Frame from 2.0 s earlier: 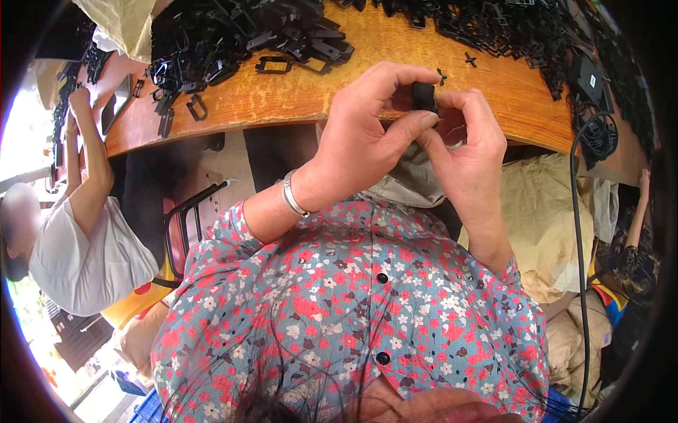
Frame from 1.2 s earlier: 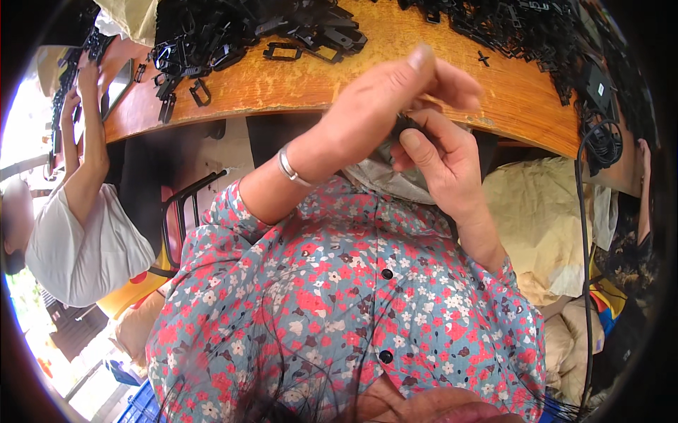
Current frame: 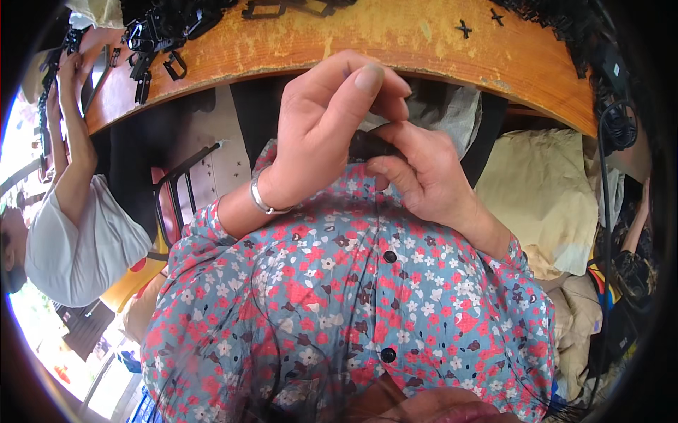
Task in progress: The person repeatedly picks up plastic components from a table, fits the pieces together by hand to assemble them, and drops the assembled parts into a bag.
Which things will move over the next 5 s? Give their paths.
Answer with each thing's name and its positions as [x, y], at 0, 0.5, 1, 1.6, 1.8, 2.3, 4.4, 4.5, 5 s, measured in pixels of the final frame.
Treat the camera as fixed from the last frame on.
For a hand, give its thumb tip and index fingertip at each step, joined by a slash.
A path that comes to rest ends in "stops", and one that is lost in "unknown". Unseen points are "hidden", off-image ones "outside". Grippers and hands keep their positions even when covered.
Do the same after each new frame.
assembled black plastic clip: [368, 146] [375, 118] hidden hidden hidden hidden hidden hidden hidden
black rectangular plastic frame: [264, 11] hidden hidden [280, 23] [286, 25] [383, 28] [399, 31] stops
small black plastic insert: hidden hidden hidden hidden hidden outside [443, 30] [444, 32] [412, 30]
left hand: [365, 70]/[392, 93] [301, 78]/[330, 81] [256, 63]/[270, 65] [280, 35]/[278, 26] [286, 37]/[281, 30] [369, 39]/[378, 14] [386, 41]/[392, 1] [386, 42]/[394, 0] [385, 43]/outside
right hand: [369, 164]/[367, 140] [390, 138]/[389, 114] [422, 116]/[421, 98] [489, 49]/[488, 41] [509, 22]/[508, 15] [499, 1]/outside [455, 31]/[458, 17] [455, 30]/[456, 15] [420, 26]/[418, 15]

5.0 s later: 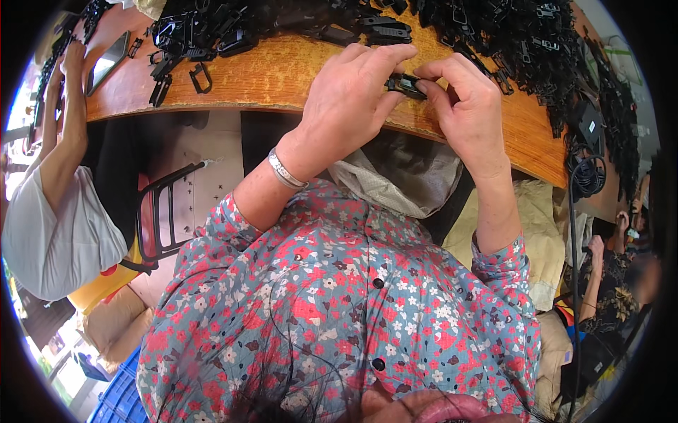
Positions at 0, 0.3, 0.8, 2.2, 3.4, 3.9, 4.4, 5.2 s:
black rectangular plastic frame: [406, 86] [401, 85] [405, 86] [402, 84] [460, 173] [448, 167] [450, 110] [442, 113]
small black plastic insert: [416, 86] [407, 83] [412, 86] [405, 82] [462, 172] [450, 166] [454, 106] hidden
black plastic clip cover: hidden hidden hidden hidden hidden [459, 55] [443, 93] [443, 104]
right hand: [423, 83]/[424, 74] [411, 83]/[416, 74] [419, 82]/[425, 75] [409, 82]/[418, 73] [481, 175]/[453, 158] [467, 167]/[440, 154] [456, 124]/[449, 99] [428, 122]/[453, 97]

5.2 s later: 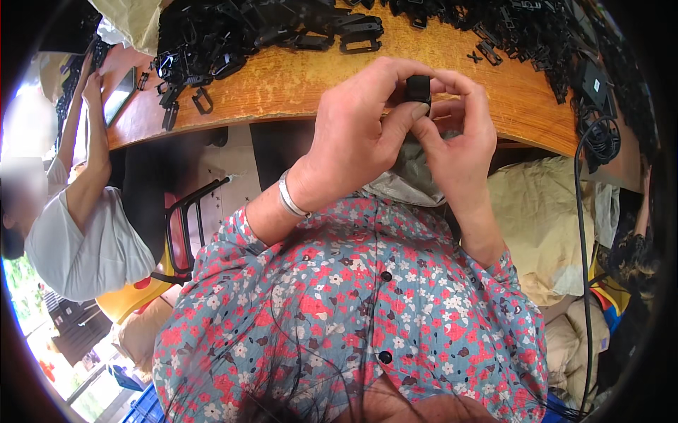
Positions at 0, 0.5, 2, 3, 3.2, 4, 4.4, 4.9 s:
black rectangular plastic frame: [420, 97] [378, 137] [394, 138] hidden hidden hidden hidden hidden
black plastic clip cover: [418, 88] [374, 134] [391, 135] hidden hidden hidden hidden hidden
black rectangular plastic frame: [360, 45] [360, 45] [364, 47] [409, 64] [408, 63] stops
small black plastic insert: [488, 53] [488, 53] [488, 53] [483, 48] [489, 45] [422, 64] [415, 60] [415, 55]
left hand: [415, 106]/[422, 69] [371, 47]/[414, 64] [353, 45]/[350, 37] [400, 70]/[402, 48] [386, 60]/[402, 39] [400, 67]/[400, 37] [404, 68]/[404, 41] [402, 67]/[403, 33]
right hand: [411, 109]/[430, 79] [374, 151]/[374, 131] [399, 151]/[401, 133] [485, 56]/[488, 44] [493, 58]/[493, 43] [439, 67]/[439, 61] [429, 62]/[433, 57] [428, 62]/[430, 57]

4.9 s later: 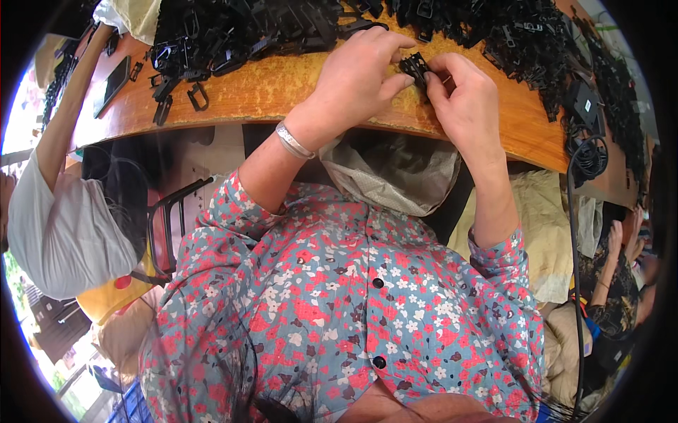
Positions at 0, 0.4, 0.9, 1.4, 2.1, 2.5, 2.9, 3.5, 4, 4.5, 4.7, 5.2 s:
black rectangular plastic frame: [413, 70] [431, 68] [435, 75] [433, 89] [439, 104] [437, 122] [426, 124] [416, 124] [420, 119] [420, 105] [410, 106] [404, 104]
small black plastic insert: [421, 68] [440, 62] [445, 70] [441, 88] [452, 100] [454, 123] [444, 125] [431, 124] [433, 119] [427, 105] [416, 107] hidden
black plastic clip cover: hidden hidden hidden hidden hidden hidden hidden hidden [424, 1] [393, 89] [399, 92] [402, 91]
left hand: [405, 77]/[410, 44] [423, 75]/[425, 53] [433, 87]/[440, 47] [436, 106]/[455, 68] [434, 85]/[454, 85] [399, 15]/[432, 4] [402, 20]/[423, 5] [407, 13]/[433, 4] [415, 14]/outside [391, 81]/[403, 63] [396, 89]/[410, 66] [409, 115]/[415, 73]
right hand: [432, 74]/[434, 70] [445, 75]/[449, 66] [451, 81]/[457, 74] [447, 95]/[455, 86] [449, 105]/[431, 103] [447, 122]/[429, 115] [432, 128]/[420, 121] [419, 128]/[410, 122] [421, 125]/[412, 115] [412, 115]/[411, 103] [402, 120]/[405, 105] [388, 117]/[410, 103]

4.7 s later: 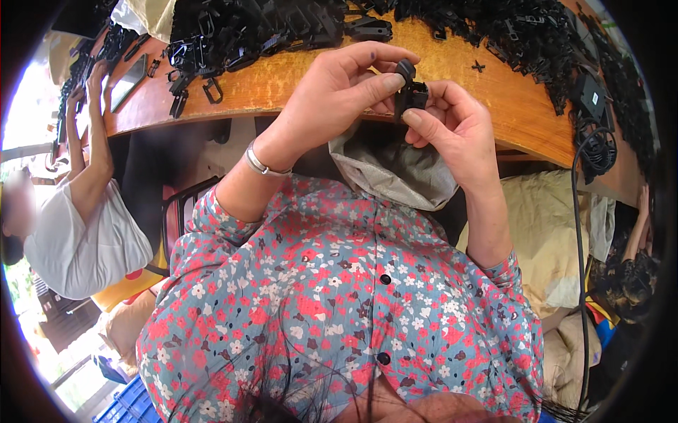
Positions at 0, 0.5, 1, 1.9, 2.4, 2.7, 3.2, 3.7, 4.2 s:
black rectangular plastic frame: [415, 99] [410, 97] [417, 99] [429, 147] [370, 144] [372, 169] [337, 173] hidden hidden
black plastic clip cover: [404, 85] [407, 85] [413, 86] [426, 145] [366, 143] [370, 168] [334, 172] hidden hidden
left hand: [400, 81]/[414, 60] [414, 107]/[418, 66] [417, 102]/[425, 78] [430, 90]/[456, 118] [356, 59]/[387, 76] [360, 99]/[390, 116] [292, 115]/[324, 115] [356, 70]/[363, 55] [360, 43]/[364, 33]
right hand: [407, 112]/[411, 99] [395, 111]/[417, 97] [397, 107]/[410, 81] [395, 146]/[386, 131] [372, 165]/[363, 145] [367, 185]/[360, 166] [345, 196]/[339, 171] [426, 155]/[428, 139] [468, 125]/[467, 117]

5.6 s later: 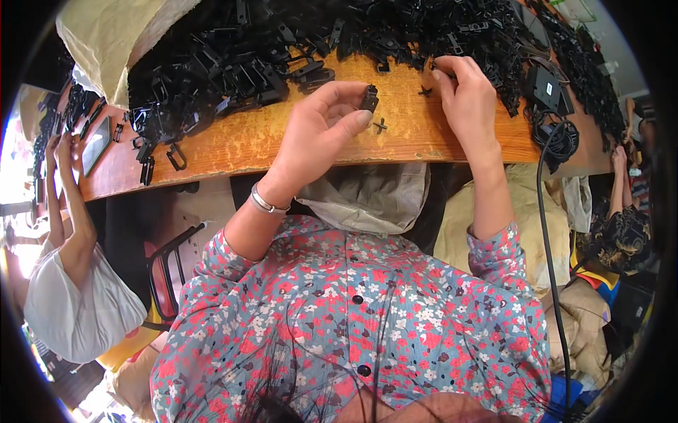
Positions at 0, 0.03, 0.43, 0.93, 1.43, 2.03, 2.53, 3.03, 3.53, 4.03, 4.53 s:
black rectangular plastic frame: [369, 100] [370, 101] [372, 105] [371, 108] [360, 95] [355, 97] [356, 127] [366, 142] [374, 134] [397, 126] [416, 119]
small black plastic insert: hidden hidden [446, 75] [432, 90] [369, 147] [378, 113] [365, 127] [372, 139] [378, 132] [401, 123] [420, 116]
small black plastic cross: [379, 126] [379, 126] [379, 126] [379, 126] [347, 150] [343, 155] stops
left hand: [369, 116]/[367, 91] [370, 117]/[367, 92] [369, 122]/[368, 95] [369, 123]/[368, 97] [358, 111]/[353, 83] [343, 93]/[357, 78] [346, 104]/[373, 107] [353, 118]/[379, 127] [368, 128]/[378, 136] [380, 135]/[392, 157] [357, 56]/[360, 36]
right hand: [431, 76]/[433, 66] [437, 73]/[438, 62] [445, 77]/[446, 66] [437, 97]/[436, 82] [385, 146]/[379, 134] [390, 117]/[385, 107] [376, 118]/[379, 112] [380, 130]/[385, 122] [384, 130]/[384, 118] [395, 136]/[385, 115] [431, 116]/[407, 110]

